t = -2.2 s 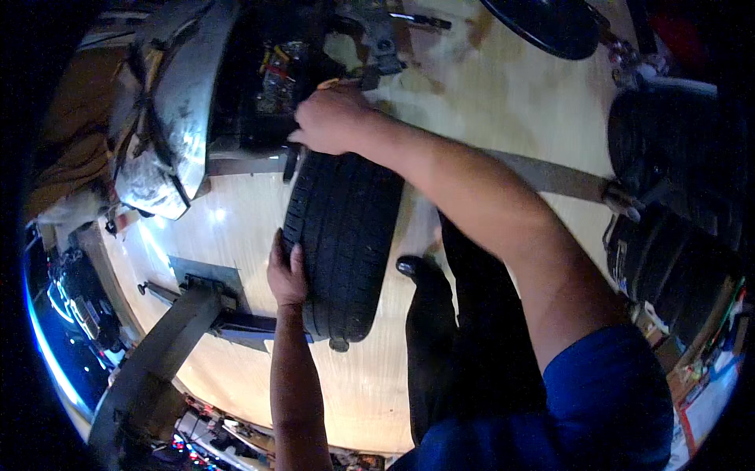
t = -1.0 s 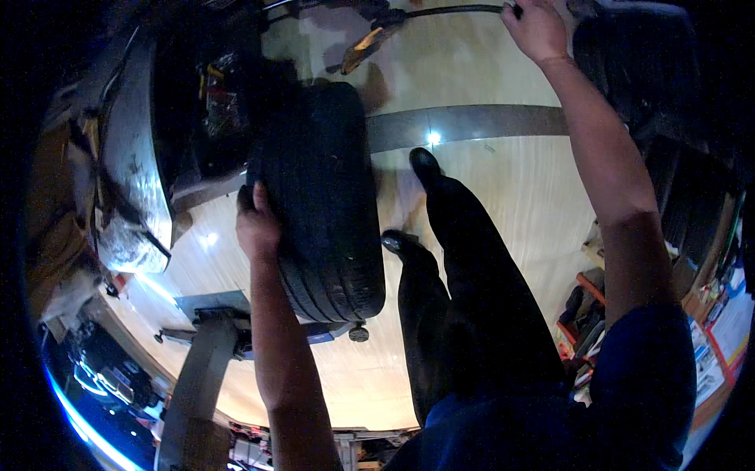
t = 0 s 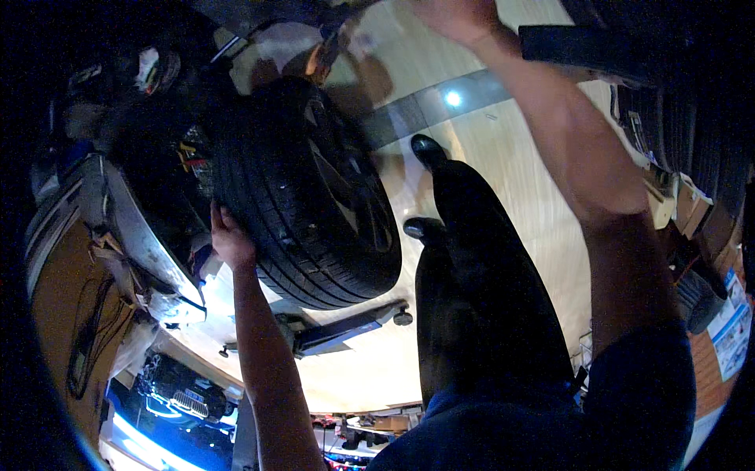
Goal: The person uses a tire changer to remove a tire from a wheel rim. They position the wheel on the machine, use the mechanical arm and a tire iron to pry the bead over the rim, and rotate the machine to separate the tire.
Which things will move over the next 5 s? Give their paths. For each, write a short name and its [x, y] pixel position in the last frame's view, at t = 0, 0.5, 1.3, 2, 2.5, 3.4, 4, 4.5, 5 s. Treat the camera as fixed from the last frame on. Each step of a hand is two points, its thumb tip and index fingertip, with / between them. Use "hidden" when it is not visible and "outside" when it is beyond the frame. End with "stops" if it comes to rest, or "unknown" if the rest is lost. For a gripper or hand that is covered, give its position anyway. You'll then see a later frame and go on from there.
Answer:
black tire on alloy rim: [304, 194] [300, 184] [288, 187] [285, 188] [284, 191] [295, 186] stops
bead breaker arm with orange blade and black-knobbed handle: [333, 24] [269, 19] [267, 42] [265, 42] [225, 29] [241, 33] [235, 25] stops
left hand: [222, 209]/[212, 201] [208, 170]/[202, 163] [229, 164]/[223, 161] [235, 161]/[229, 160] [213, 164]/[202, 154] [220, 154]/[207, 150] [217, 156]/[205, 149] stops
right hand: outside [295, 44]/[296, 36] [319, 10]/outside [323, 17]/outside [274, 36]/[281, 28] [275, 29]/[281, 22] [275, 32]/[282, 22] [282, 30]/[289, 23] [272, 26]/[274, 15]

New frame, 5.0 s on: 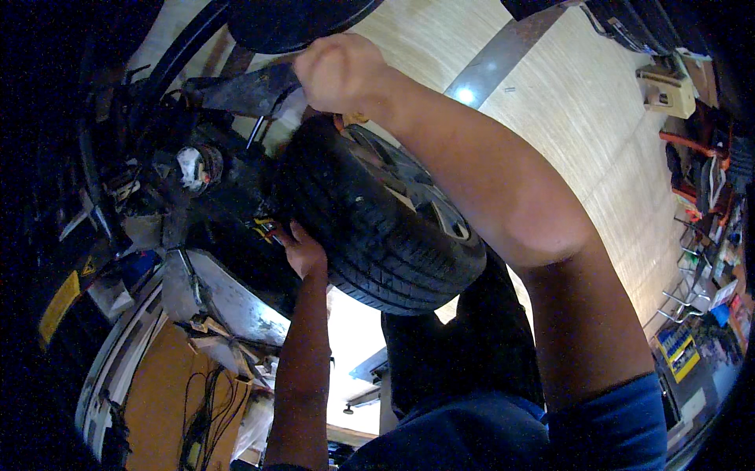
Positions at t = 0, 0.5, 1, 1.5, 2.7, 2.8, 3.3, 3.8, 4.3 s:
black tire on alloy rim: [380, 219] [376, 232] [376, 235] [372, 241] [368, 270] [368, 269] [381, 230] [387, 230] [426, 264]
bead breaker arm with orange blade and black-knobbed handle: [281, 86] [287, 87] [313, 88] [319, 99] [264, 102] [314, 98] [362, 125] [347, 83] hidden
left hand: [298, 224]/[279, 222] [298, 229]/[279, 228] [297, 219]/[282, 217] [301, 220]/[288, 211] [276, 221]/[266, 215] [281, 219]/[270, 213] [285, 207]/[274, 203] [308, 230]/[296, 236] [438, 336]/[409, 339]
right hand: [313, 81]/[308, 73] [319, 100]/[325, 98] [348, 117]/[352, 115] [352, 132]/[357, 127] [314, 184]/[326, 175] [319, 167]/[334, 152] [367, 115]/[375, 117] outside [427, 95]/[416, 107]

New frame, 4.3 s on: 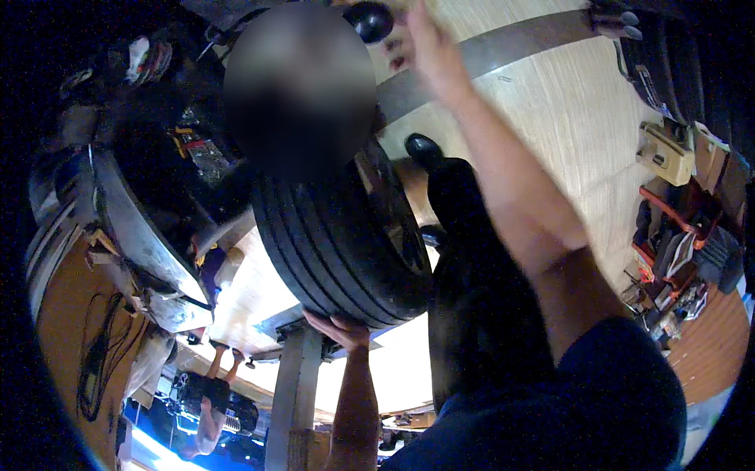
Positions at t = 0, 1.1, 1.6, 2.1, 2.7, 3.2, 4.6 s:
black tire on alloy rim: [342, 226] [377, 255] [346, 216] [341, 188] [308, 187] [313, 160] [317, 154]
bead breaker arm with orange blade and black-knobbed handle: hidden hidden [280, 34] [306, 31] outside [324, 7] outside
left hand: [334, 315]/[304, 308] [337, 302]/[349, 293] [268, 277]/[259, 259] [291, 254]/[272, 246] [231, 183]/[222, 182] [233, 172]/[218, 163] [239, 147]/[217, 145]
right hand: [401, 16]/[384, 33] [407, 235]/[397, 235] [388, 218]/[388, 212] [357, 19]/[371, 13] outside outside outside

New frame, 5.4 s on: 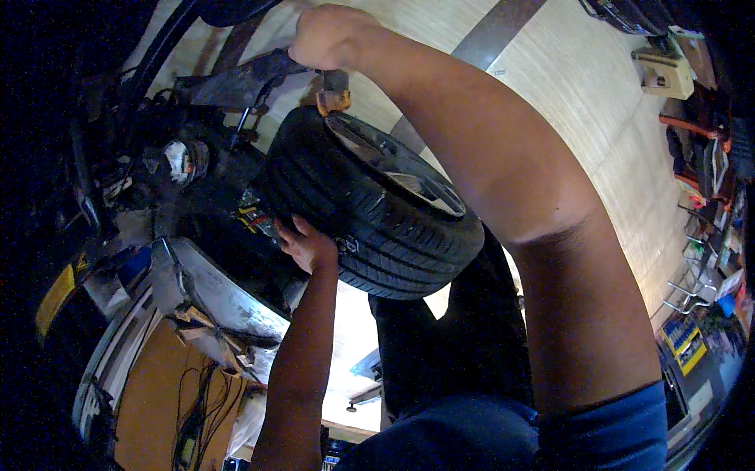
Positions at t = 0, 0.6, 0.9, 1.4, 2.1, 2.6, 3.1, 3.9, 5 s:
black tire on alloy rim: [368, 204] [368, 204] [368, 206] [352, 234] [371, 219] [367, 213] [396, 230] [456, 284] [407, 234]
bead breaker arm with orange blade and black-knobbed handle: [328, 78] [327, 79] [326, 89] [273, 82] [337, 110] [328, 79] [329, 85] hidden [338, 118]
left hand: [296, 215]/[275, 221] [294, 217]/[274, 222] [295, 222]/[276, 226] [300, 229]/[277, 228] [291, 225]/[271, 223] [286, 216]/[262, 215] [396, 288]/[362, 288] [424, 338]/[430, 323] [392, 325]/[378, 321]
right hand: [323, 53]/[332, 54] [311, 46]/[328, 51] [297, 60]/[315, 58] [293, 110]/[306, 104] [313, 86]/[327, 90] [327, 35]/[338, 30] [316, 15]/[339, 25] [473, 256]/[469, 242] [441, 240]/[439, 219]

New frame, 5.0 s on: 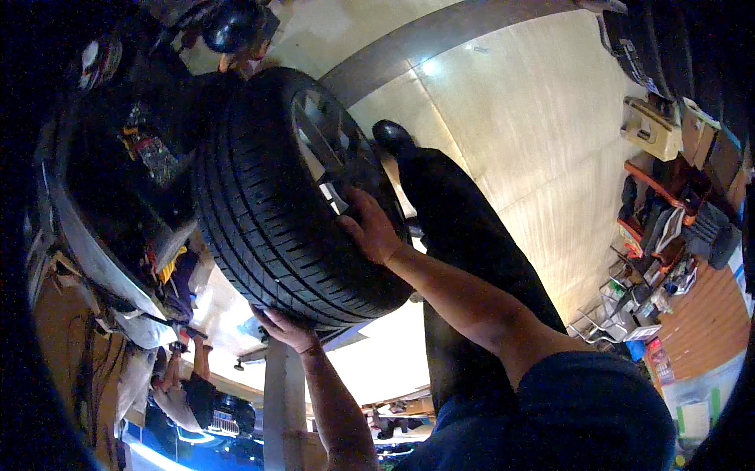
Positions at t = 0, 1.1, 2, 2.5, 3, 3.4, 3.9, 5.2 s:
black tire on alloy rim: [297, 198] [256, 159] [234, 149] [218, 159] [250, 147] [249, 153] [261, 146] [236, 170]
bead breaker arm with orange blade and black-knobbed handle: [254, 29] outside outside outside outside outside outside outside
left hand: [262, 310]/[251, 298] [160, 176]/[169, 186] [164, 130]/[153, 151] [165, 132]/[151, 149] [164, 150]/[150, 154] [166, 153]/[151, 157] [167, 148]/[154, 154] [166, 171]/[152, 168]

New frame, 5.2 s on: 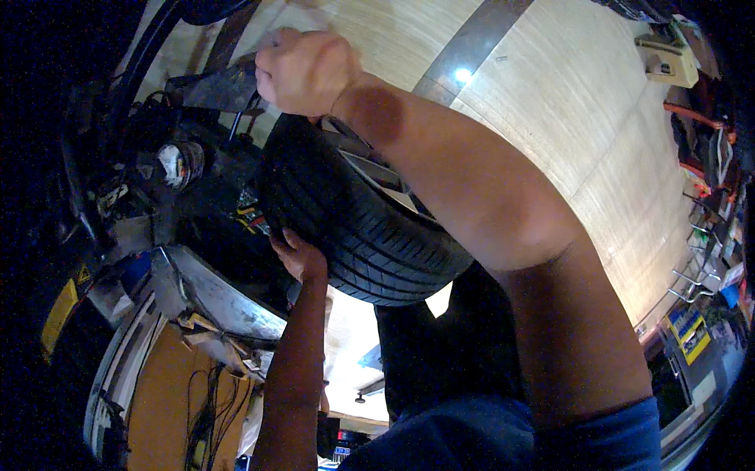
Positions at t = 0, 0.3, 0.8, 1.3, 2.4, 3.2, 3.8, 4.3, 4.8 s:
black tire on alloy rim: [354, 218] [352, 229] [367, 207] [364, 207] [436, 292] [473, 299] [459, 275] [424, 264] [403, 238]
bead breaker arm with orange blade and black-knobbed handle: [242, 85] [240, 89] [319, 100] [312, 72] [310, 124] [310, 124] [310, 124] [310, 124] [306, 108]
left hand: [293, 229]/[275, 230] [287, 233]/[271, 231] [284, 222]/[272, 225] [283, 217]/[265, 218] [514, 332]/[514, 316] [480, 336]/[477, 320] [431, 289]/[409, 285] [433, 331]/[430, 315] [409, 301]/[398, 301]
right hand: [268, 72]/[278, 62] [273, 118]/[283, 110] [278, 78]/[285, 69] [279, 27]/[290, 18] [366, 308]/[344, 291] [427, 260]/[431, 244] [491, 292]/[493, 246] [379, 212]/[389, 164] [355, 71]/[354, 54]

